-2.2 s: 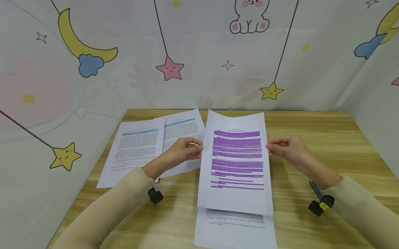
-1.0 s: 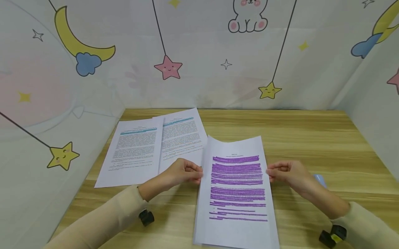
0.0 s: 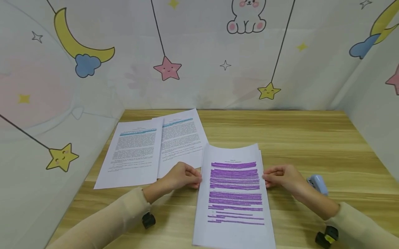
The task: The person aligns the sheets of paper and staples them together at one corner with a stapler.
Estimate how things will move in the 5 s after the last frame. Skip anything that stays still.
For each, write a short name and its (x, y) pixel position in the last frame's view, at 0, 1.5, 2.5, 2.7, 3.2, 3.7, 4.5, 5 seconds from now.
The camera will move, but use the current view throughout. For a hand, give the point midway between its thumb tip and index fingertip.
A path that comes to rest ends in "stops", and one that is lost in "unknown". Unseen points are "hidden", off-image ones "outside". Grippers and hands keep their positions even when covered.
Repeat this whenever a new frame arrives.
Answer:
paper sheet with purple highlighting: (234, 193) (235, 192) (224, 191) stops
left hand: (199, 179) (197, 181) (192, 175) (188, 171) (178, 162) (164, 152) (140, 141) (126, 139)
right hand: (258, 175) (260, 178) (251, 163) (244, 158) (218, 154) (194, 151) (170, 145) (164, 144)

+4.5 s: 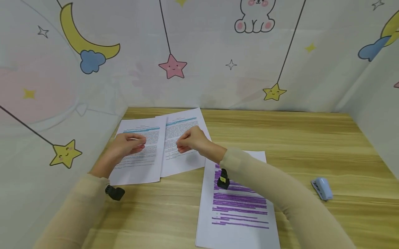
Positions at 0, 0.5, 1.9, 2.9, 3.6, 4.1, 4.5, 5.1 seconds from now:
paper sheet with blue highlighted line: (142, 154) (142, 154) (137, 147) (137, 147) (138, 146) (138, 146) (138, 146) (141, 145)
left hand: (144, 140) (130, 137) (109, 146) (109, 146) (110, 146) stops
right hand: (174, 144) (168, 143) (163, 146) (161, 146) (162, 146) stops

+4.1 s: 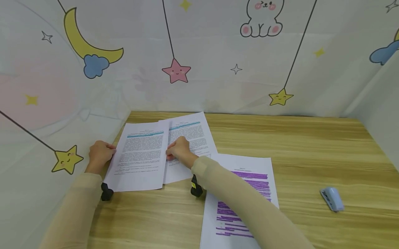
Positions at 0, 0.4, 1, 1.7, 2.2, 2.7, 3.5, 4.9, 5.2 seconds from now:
paper sheet with blue highlighted line: (140, 154) (139, 153) (141, 152) (147, 152) (154, 151) (162, 150) (178, 150) (213, 158) (220, 163)
left hand: (113, 150) (113, 150) (115, 148) (120, 146) (127, 144) (134, 141) (147, 140) (176, 145) (182, 150)
right hand: (164, 151) (164, 150) (166, 149) (173, 148) (181, 147) (189, 148) (206, 148) (246, 159) (253, 163)

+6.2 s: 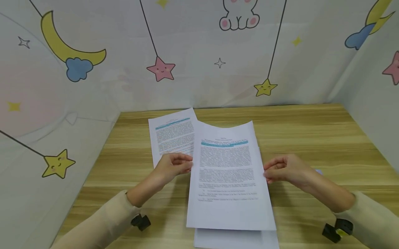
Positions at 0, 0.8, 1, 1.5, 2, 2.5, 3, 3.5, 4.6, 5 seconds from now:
paper sheet with blue highlighted line: (228, 174) (232, 185) (233, 186) (234, 190) stops
left hand: (189, 162) (195, 171) (195, 173) (198, 177) (198, 179) (198, 181) (197, 182) (197, 183) (189, 173) (182, 167)
right hand: (258, 172) (260, 183) (261, 184) (262, 187) (262, 189) (262, 191) (262, 193) (264, 195) (264, 187) (255, 176)

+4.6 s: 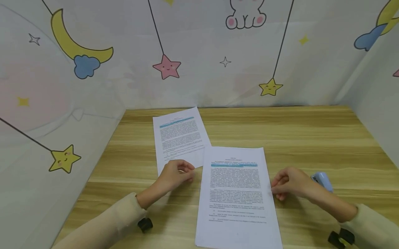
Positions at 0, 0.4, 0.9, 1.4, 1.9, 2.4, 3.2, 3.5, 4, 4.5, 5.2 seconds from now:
left hand: (191, 172) (184, 166) (179, 160) (172, 154) (163, 150) (154, 145) (148, 140) (148, 138) (148, 137) stops
right hand: (267, 189) (258, 177) (240, 161) (224, 150) (211, 143) (207, 135) (204, 127) (203, 125) stops

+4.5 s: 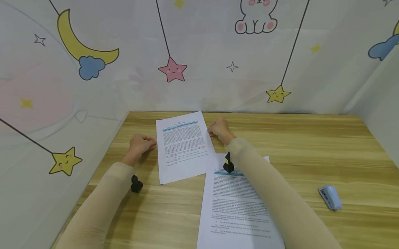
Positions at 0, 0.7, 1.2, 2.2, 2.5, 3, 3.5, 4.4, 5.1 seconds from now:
paper sheet with blue highlighted line: (183, 145) (184, 145) (183, 145) (174, 145) (170, 145) (170, 145) (175, 145) (188, 147) (202, 151)
left hand: (152, 141) (154, 141) (153, 140) (144, 139) (142, 139) (142, 138) (146, 138) (158, 137) (169, 139)
right hand: (205, 130) (205, 130) (204, 130) (194, 130) (191, 131) (191, 130) (197, 130) (211, 132) (228, 135)

